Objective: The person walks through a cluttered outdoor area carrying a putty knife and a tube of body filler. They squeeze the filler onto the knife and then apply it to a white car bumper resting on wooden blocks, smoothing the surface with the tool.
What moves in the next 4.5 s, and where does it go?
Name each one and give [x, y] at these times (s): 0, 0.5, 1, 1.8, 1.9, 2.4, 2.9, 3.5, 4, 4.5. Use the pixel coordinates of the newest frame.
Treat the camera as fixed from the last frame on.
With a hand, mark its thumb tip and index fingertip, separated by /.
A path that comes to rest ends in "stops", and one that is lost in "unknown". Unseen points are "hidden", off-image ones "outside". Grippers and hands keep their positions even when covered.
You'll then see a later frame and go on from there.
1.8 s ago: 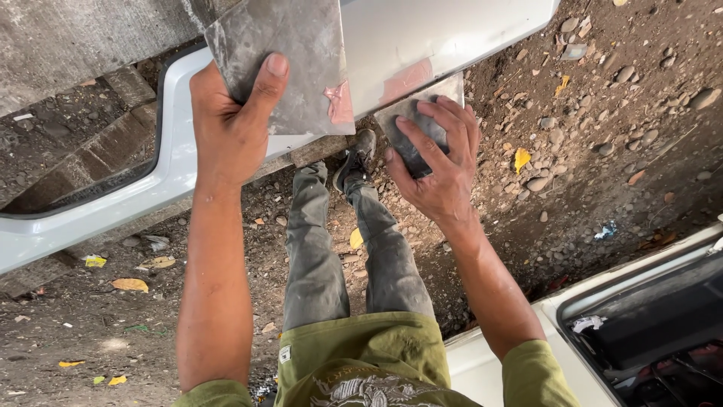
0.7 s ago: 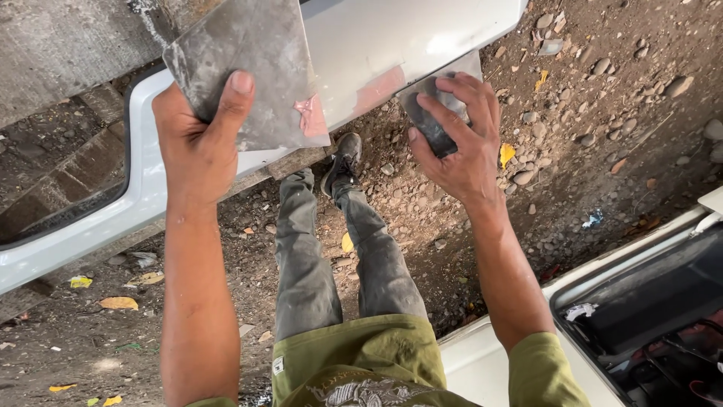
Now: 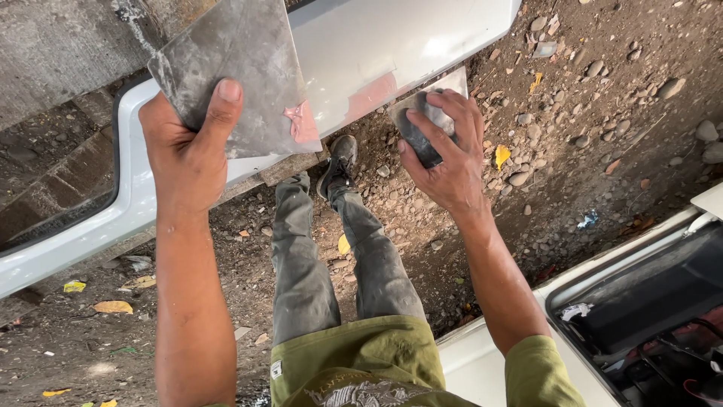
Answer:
large metal putty mixing plate: [237, 77] [236, 75] [238, 74] [238, 72] [238, 71] [238, 72] [330, 118] [377, 151] [260, 45] [258, 46]
small metal putty spreader: [429, 113] [435, 110] [439, 114] [433, 100] [433, 99] [428, 103] [423, 190] [437, 196] [459, 97] [455, 88]
left hand: [232, 89]/[233, 102] [231, 87]/[231, 96] [232, 89]/[232, 95] [232, 88]/[229, 89] [231, 89]/[230, 92] [232, 89]/[230, 93] [317, 139]/[303, 169] [366, 150]/[355, 148] [250, 66]/[246, 71] [251, 64]/[237, 59]
right hand: [405, 143]/[410, 116] [409, 139]/[417, 110] [411, 141]/[423, 113] [405, 130]/[416, 100] [404, 132]/[415, 102] [399, 135]/[410, 106] [411, 234]/[419, 199] [424, 244]/[414, 224] [430, 130]/[442, 98] [424, 120]/[436, 87]

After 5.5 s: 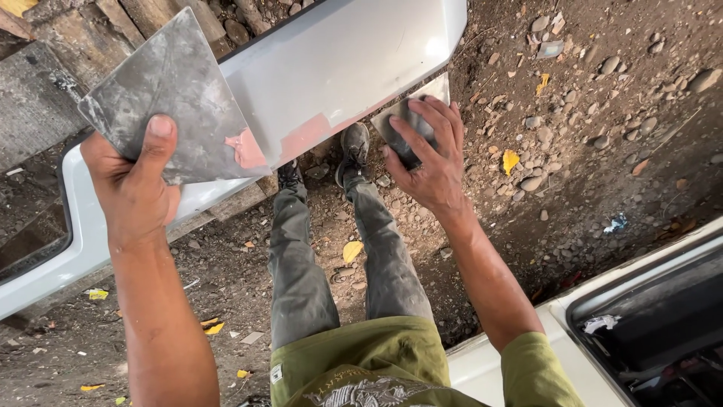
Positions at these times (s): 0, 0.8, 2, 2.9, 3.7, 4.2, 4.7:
small metal putty spreader: [412, 119] [427, 104] [426, 91] [426, 89] [432, 113] [426, 92] [431, 113]
left hand: [164, 126]/[160, 111] [168, 124]/[166, 118] [165, 127]/[163, 111] [169, 126]/[167, 122] [169, 128]/[170, 131] [167, 123]/[165, 122] [165, 124]/[164, 117]
right hand: [389, 148]/[395, 119] [400, 136]/[408, 106] [405, 125]/[407, 95] [407, 125]/[409, 93] [410, 146]/[414, 120] [409, 125]/[411, 96] [414, 143]/[414, 117]

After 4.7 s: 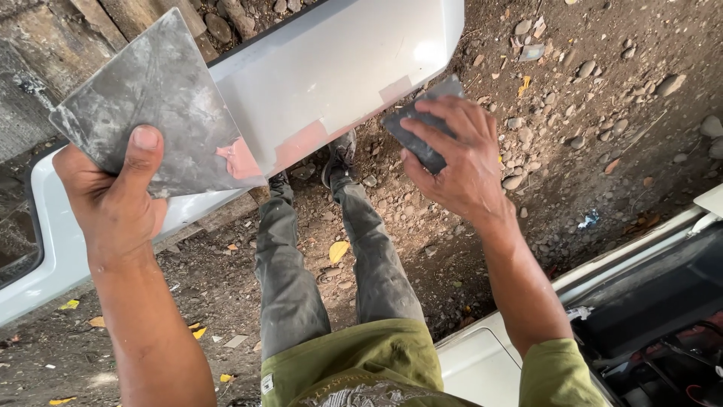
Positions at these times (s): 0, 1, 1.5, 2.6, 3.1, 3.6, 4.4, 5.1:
small metal putty spreader: [426, 122] [418, 113] [410, 119] [390, 128] [390, 138] [375, 134] [365, 142] [382, 141]
right hand: [409, 152]/[409, 125] [391, 146]/[398, 119] [384, 152]/[391, 125] [363, 159]/[370, 131] [363, 168]/[370, 141] [350, 164]/[355, 138] [340, 174]/[345, 148] [357, 170]/[368, 142]

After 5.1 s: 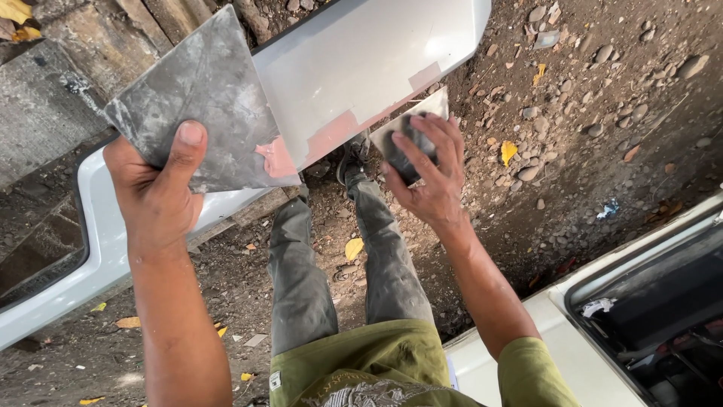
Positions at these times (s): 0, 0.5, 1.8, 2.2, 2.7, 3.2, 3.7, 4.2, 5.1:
large metal putty mixing plate: [206, 110] [205, 108] [202, 108] [213, 114] [279, 214] [285, 213] [140, 113] [141, 115] [58, 147]
small metal putty spreader: [411, 132] [427, 110] [409, 128] [406, 168] [384, 227] [358, 234] [357, 172] [349, 167] [303, 279]
left hand: [193, 132]/[194, 128] [194, 131]/[191, 118] [191, 132]/[189, 122] [208, 142]/[211, 168] [267, 205]/[262, 221] [271, 213]/[259, 229] [114, 131]/[124, 156] [125, 129]/[141, 153] [34, 181]/[29, 207]
right hand: [386, 163]/[397, 134] [396, 142]/[409, 113] [385, 159]/[395, 132] [389, 198]/[400, 169] [370, 278]/[365, 254] [353, 282]/[333, 264] [332, 202]/[333, 179] [326, 197]/[321, 173] [334, 300]/[288, 246]

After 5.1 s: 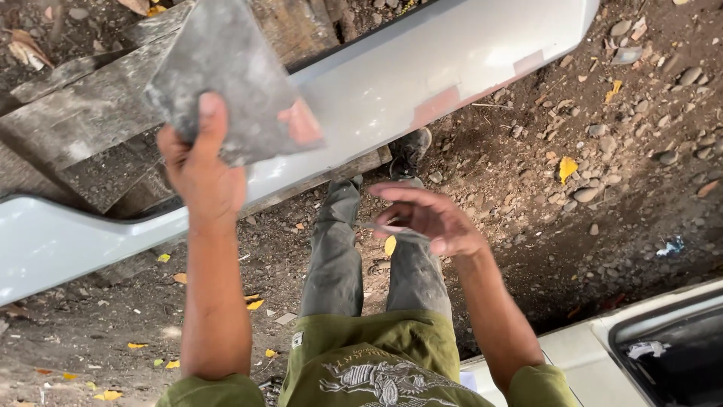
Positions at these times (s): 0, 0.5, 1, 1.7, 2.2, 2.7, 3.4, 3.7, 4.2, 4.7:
large metal putty mixing plate: [232, 88] [210, 133] [227, 136] [226, 134] [224, 134] [226, 134] [223, 134] [96, 150] [153, 187] [127, 188]
small metal putty spreader: [401, 226] [359, 217] [358, 183] [361, 184] [362, 187] [359, 192] [368, 199] [337, 248] [284, 241] [252, 253]
white car bumper: [356, 104] [356, 104] [356, 104] [356, 104] [356, 104] [356, 104] [356, 104] [356, 104] [331, 109] [340, 129]
left hand: [214, 111]/[201, 133] [188, 144]/[188, 149] [213, 143]/[221, 146] [210, 140]/[218, 141] [209, 141]/[220, 139] [213, 141]/[224, 150] [207, 139]/[213, 149] [66, 162]/[73, 161] [67, 190]/[125, 183] [27, 188]/[109, 174]
right hand: [427, 247]/[390, 196] [346, 255]/[341, 219] [334, 208]/[332, 180] [338, 208]/[334, 184] [338, 211]/[335, 187] [338, 213]/[336, 190] [349, 224]/[352, 197] [339, 271]/[328, 233] [308, 255]/[280, 205] [279, 273]/[259, 209]

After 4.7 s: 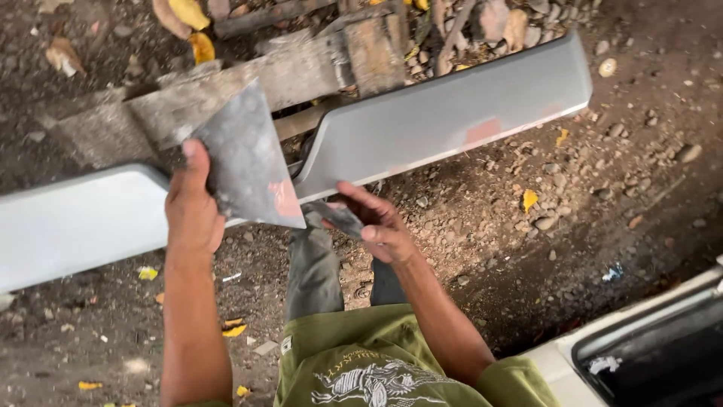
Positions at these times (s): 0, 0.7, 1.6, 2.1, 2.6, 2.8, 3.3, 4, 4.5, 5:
large metal putty mixing plate: [245, 161] [368, 2] [416, 31] [421, 45] [426, 54] [449, 82] [425, 49] [419, 43] [418, 32] [434, 48]
small metal putty spreader: [339, 219] [339, 200] [504, 159] [499, 154] [511, 165] [530, 151] [507, 173] [503, 142] [499, 136] [505, 154]
white car bumper: [390, 136] [429, 111] [503, 69] stops
left hand: [188, 147]/[223, 151] outside/[319, 18] [384, 19]/[385, 52] [391, 34]/[391, 69] [403, 46]/[390, 84] [436, 68]/[413, 97] [409, 41]/[389, 77] [400, 29]/[390, 53] [402, 14]/[387, 51] [411, 41]/[377, 77]
right hand: [364, 233]/[344, 186] [367, 216]/[337, 167] [476, 185]/[488, 156] [473, 182]/[483, 151] [486, 195]/[498, 168] [495, 194]/[506, 166] [477, 206]/[486, 177] [470, 168]/[488, 138] [463, 160]/[483, 134] [477, 192]/[500, 159]

